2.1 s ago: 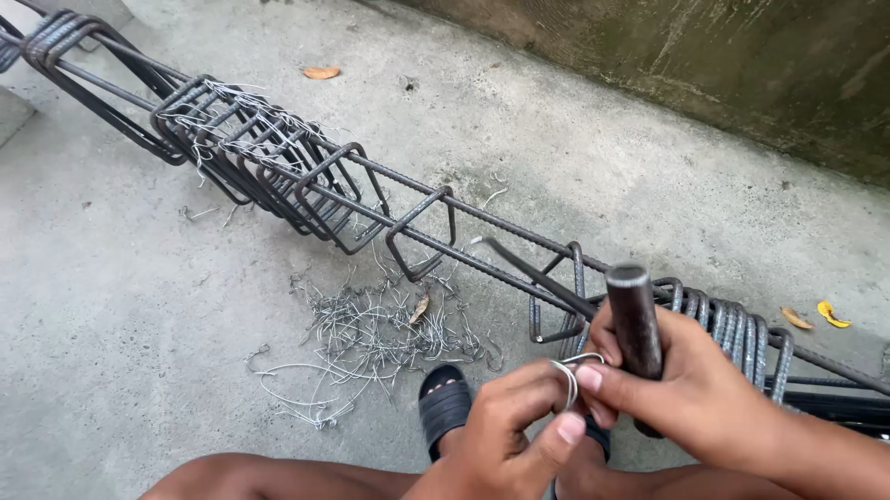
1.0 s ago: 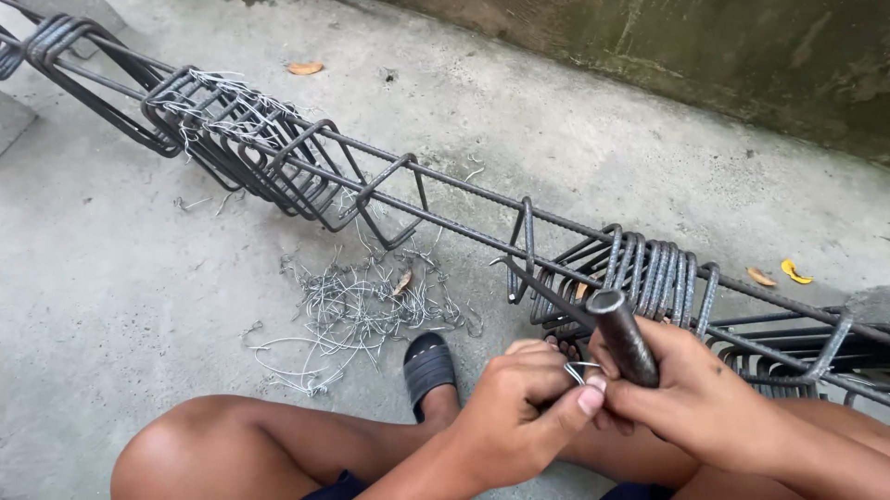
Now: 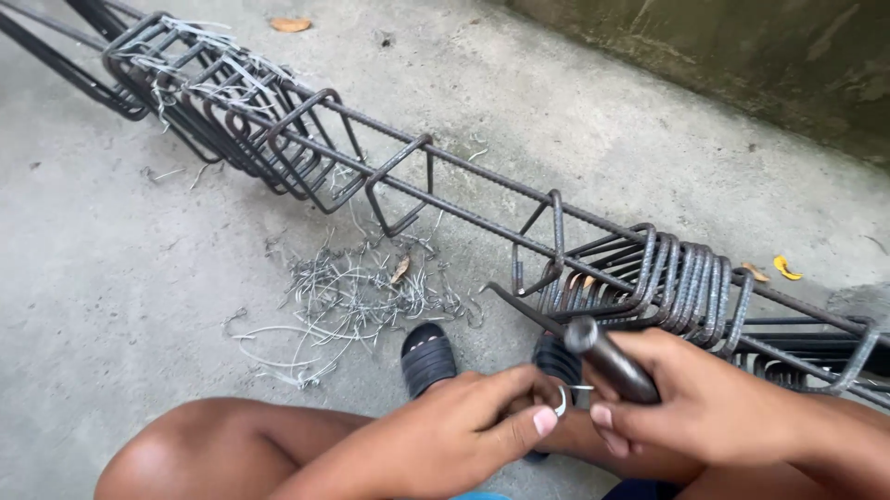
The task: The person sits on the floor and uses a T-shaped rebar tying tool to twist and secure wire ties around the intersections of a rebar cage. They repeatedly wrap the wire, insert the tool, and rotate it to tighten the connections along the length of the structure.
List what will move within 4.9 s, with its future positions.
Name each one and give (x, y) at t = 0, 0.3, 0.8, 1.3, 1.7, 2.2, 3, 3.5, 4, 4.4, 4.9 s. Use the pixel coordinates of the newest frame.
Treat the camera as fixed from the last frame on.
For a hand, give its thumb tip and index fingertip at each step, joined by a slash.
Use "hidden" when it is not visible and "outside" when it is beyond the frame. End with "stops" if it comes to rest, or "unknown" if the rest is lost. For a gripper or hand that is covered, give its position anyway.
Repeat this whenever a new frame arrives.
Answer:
T-shaped steel rebar tying tool: (584, 347) (570, 340) (584, 350) (578, 389) (596, 369) (617, 349) (586, 354) (575, 359) (588, 343) (579, 368) (566, 354)
folded piece of silver tie wire: (563, 396) (549, 381) (571, 388) (570, 402) (569, 414) (578, 405) (568, 387) (549, 385) (568, 365) (540, 335) (543, 337)
left hand: (537, 419)/(547, 406) (558, 398)/(556, 364) (556, 384)/(563, 380) (562, 443)/(549, 436) (559, 458)/(571, 404) (555, 440)/(541, 426) (546, 396)/(545, 393) (546, 398)/(545, 377) (535, 364)/(523, 351) (512, 344)/(510, 331) (516, 369)/(514, 328)
right hand: (600, 418)/(618, 419) (569, 392)/(567, 384) (584, 416)/(603, 415) (609, 459)/(587, 458) (623, 437)/(622, 434) (627, 414)/(632, 408) (591, 401)/(581, 400) (575, 409)/(579, 421) (577, 370)/(573, 388) (592, 357)/(593, 409) (581, 369)/(583, 395)

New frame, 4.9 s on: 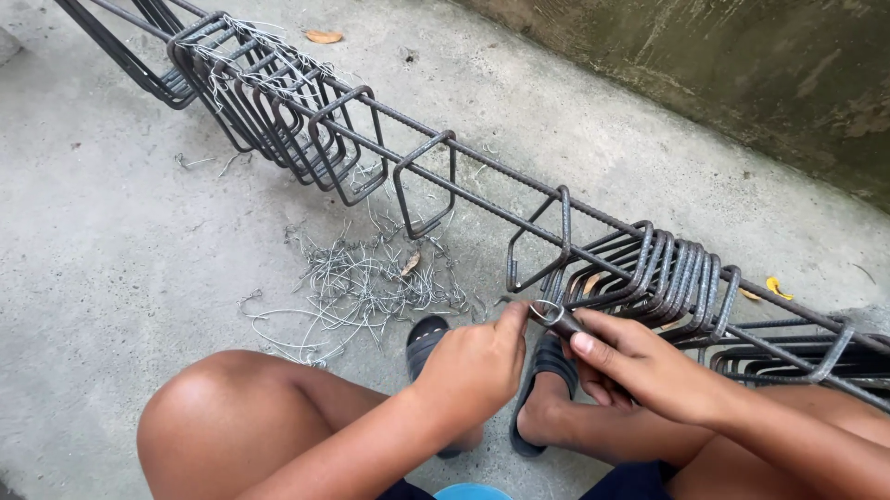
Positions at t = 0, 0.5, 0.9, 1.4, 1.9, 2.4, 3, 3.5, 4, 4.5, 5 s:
T-shaped steel rebar tying tool: (565, 326) (566, 353) (562, 363) (561, 369) (561, 414) (590, 395) (556, 363) (569, 380) (583, 399) (568, 396) (621, 424)
folded piece of silver tie wire: (544, 310) (547, 344) (546, 357) (541, 363) hidden hidden (536, 378) (546, 405) (557, 438) (531, 396) (592, 464)
left hand: (519, 336)/(518, 300) (522, 366)/(521, 336) (522, 379)/(523, 354) (500, 388)/(494, 376) (492, 423)/(476, 427) (480, 374)/(442, 362) (534, 387)/(512, 379) unknown
right hand: (578, 339)/(578, 366) (582, 367)/(575, 397) (575, 377)/(595, 408) (576, 381)/(589, 403) (564, 429)/(595, 431) (580, 409)/(612, 410) (557, 394)/(573, 402) (630, 461)/(595, 460) (590, 449)/(611, 447) (560, 434)/(578, 421) (647, 489)/(654, 468)

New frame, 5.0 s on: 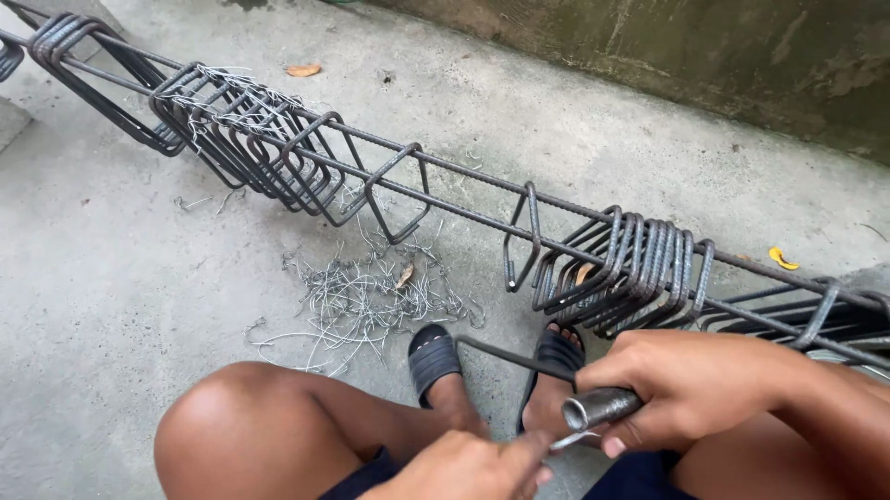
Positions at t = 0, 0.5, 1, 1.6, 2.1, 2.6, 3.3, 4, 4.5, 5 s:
T-shaped steel rebar tying tool: (590, 397) (587, 362) (593, 345) (571, 332) (573, 326) (584, 320) (642, 432) (610, 418) (650, 400) (603, 342)
folded piece of silver tie wire: (570, 440) (561, 409) (526, 414) (555, 408) (546, 368) (524, 352) (463, 330) (478, 211) (480, 212) (494, 224)
left hand: (532, 484)/(527, 459) (528, 445)/(535, 432) (515, 440)/(518, 425) (545, 403)/(545, 391) (530, 380)/(543, 389) (501, 406)/(505, 403) (452, 365)/(439, 374) (472, 238)/(468, 228) (477, 237)/(471, 240) (484, 236)/(492, 259)
right hand: (616, 457)/(623, 436) (605, 413)/(608, 401) (593, 382)/(589, 387) (566, 371)/(570, 373) (568, 368)/(566, 367) (589, 359)/(563, 345) (776, 438)/(698, 436) (616, 475)/(604, 430) (653, 422)/(645, 420) (624, 395)/(613, 388)

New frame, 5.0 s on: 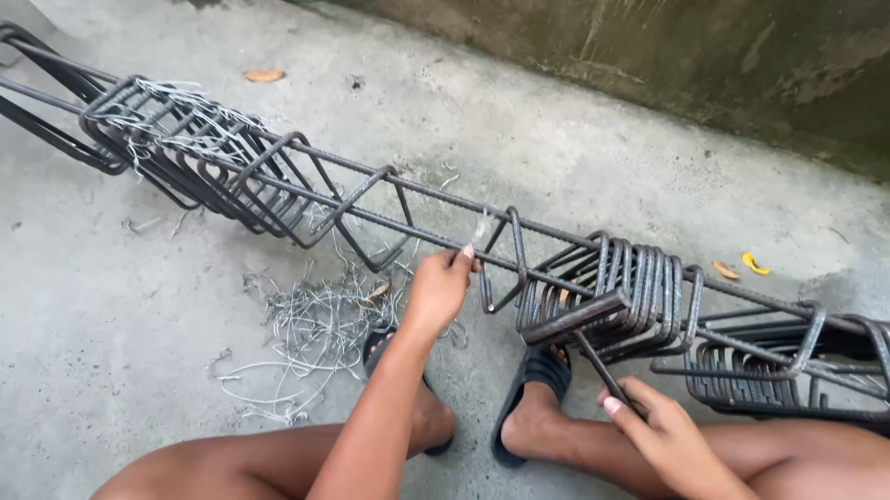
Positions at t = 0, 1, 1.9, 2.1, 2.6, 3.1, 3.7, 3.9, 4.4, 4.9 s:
T-shaped steel rebar tying tool: (591, 354) (533, 224) (524, 222) (546, 212) (632, 263) (613, 274) (564, 233) (530, 232) (537, 229) (708, 188)
folded piece of silver tie wire: (476, 239) (476, 239) (479, 243) (480, 233) (483, 233) (482, 239) (491, 232) (484, 238) (494, 224) (515, 224)
left hand: (466, 252)/(475, 275) (475, 242)/(477, 263) (477, 243)/(477, 264) (474, 242)/(484, 263) (473, 256)/(476, 260) (479, 255)/(473, 277) (480, 237)/(481, 258) (481, 235)/(479, 257) (484, 239)/(476, 260) (525, 239)/(497, 252)
right hand: (614, 409)/(603, 401) (570, 253)/(563, 231) (560, 246)/(550, 228) (572, 243)/(564, 224) (651, 295)/(648, 276) (636, 312)/(629, 292) (595, 273)/(580, 239) (566, 262)/(546, 236) (571, 261)/(555, 235) (703, 230)/(690, 244)

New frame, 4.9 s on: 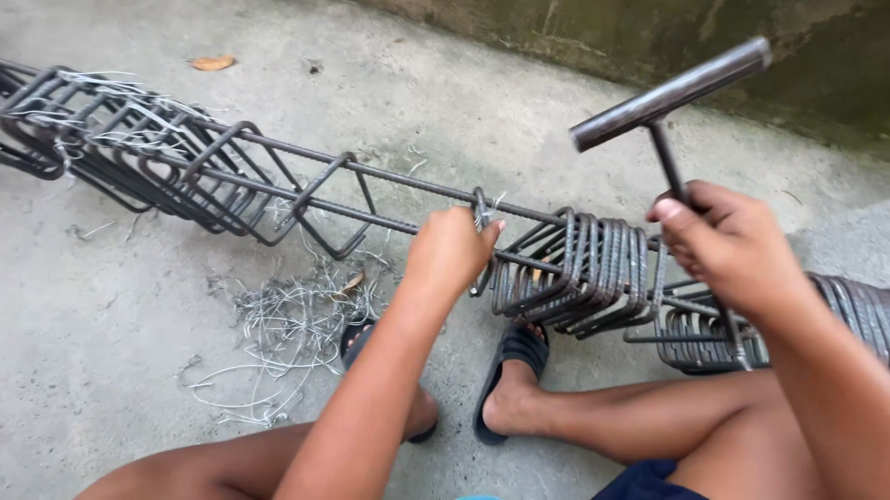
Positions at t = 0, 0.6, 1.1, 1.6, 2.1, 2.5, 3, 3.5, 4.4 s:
T-shaped steel rebar tying tool: (669, 169) (594, 235) (623, 272) (645, 273) (656, 290) (670, 279) (486, 197) (459, 206) (432, 228)
folded piece of silver tie wire: (484, 214) (506, 214) (502, 211) (502, 213) (450, 201) (328, 165) (338, 168) (356, 186) (341, 186)
square rebar stirrup: (481, 242) (481, 237) (477, 230) (478, 233) (429, 222) (423, 233) (423, 233) (431, 234) (416, 233)
square rebar stirrup: (334, 206) (334, 206) (334, 206) (334, 206) (334, 206) (336, 207) (352, 209) (357, 211) (347, 215)
bunch of square rebar stirrups: (576, 274) (584, 265) (590, 272) (609, 278) (606, 280) (607, 294) (593, 289) stops
left hand: (495, 229)/(467, 242) (482, 236)/(461, 240) (481, 236)/(462, 248) (482, 235)/(464, 237) (427, 218)/(418, 210) (333, 185)/(310, 194) (342, 194)/(328, 207) (357, 206)/(347, 221) (338, 196)/(338, 204)
right hand: (666, 212)/(654, 225) (638, 262)/(609, 229) (687, 304)/(641, 260) (682, 311)/(655, 272) (685, 316)/(663, 280) (693, 303)/(674, 273) (533, 216)/(519, 196) (491, 210)/(493, 212) (468, 229)/(474, 233)

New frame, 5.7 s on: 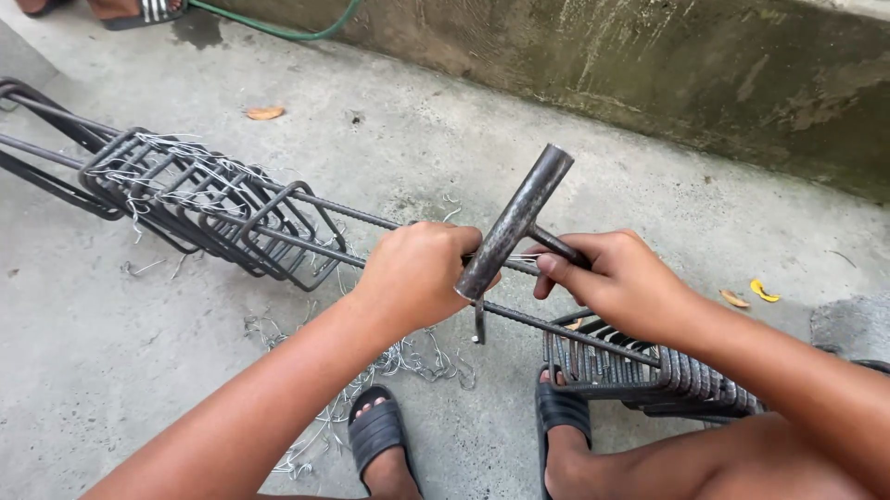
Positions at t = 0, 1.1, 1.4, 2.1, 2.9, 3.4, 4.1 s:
T-shaped steel rebar tying tool: (549, 242) (589, 214) (601, 206) (584, 233) (633, 325) (510, 236) (500, 235)
folded piece of silver tie wire: (517, 260) (521, 242) (516, 247) (461, 290) hidden hidden hidden
square rebar stirrup: (480, 299) (480, 299) (480, 299) (480, 299) (480, 299) (481, 297) (456, 299)
left hand: (478, 277)/(461, 271) (501, 241)/(510, 248) (472, 288)/(502, 233) (443, 263)/(444, 254) (358, 248)/(358, 248) (369, 246)/(367, 251) (372, 247)/(371, 254)
right hand: (546, 264)/(539, 289) (571, 244)/(558, 254) (586, 238)/(563, 247) (580, 253)/(551, 264) (682, 295)/(650, 327) (506, 202)/(509, 258) (497, 199)/(495, 254)

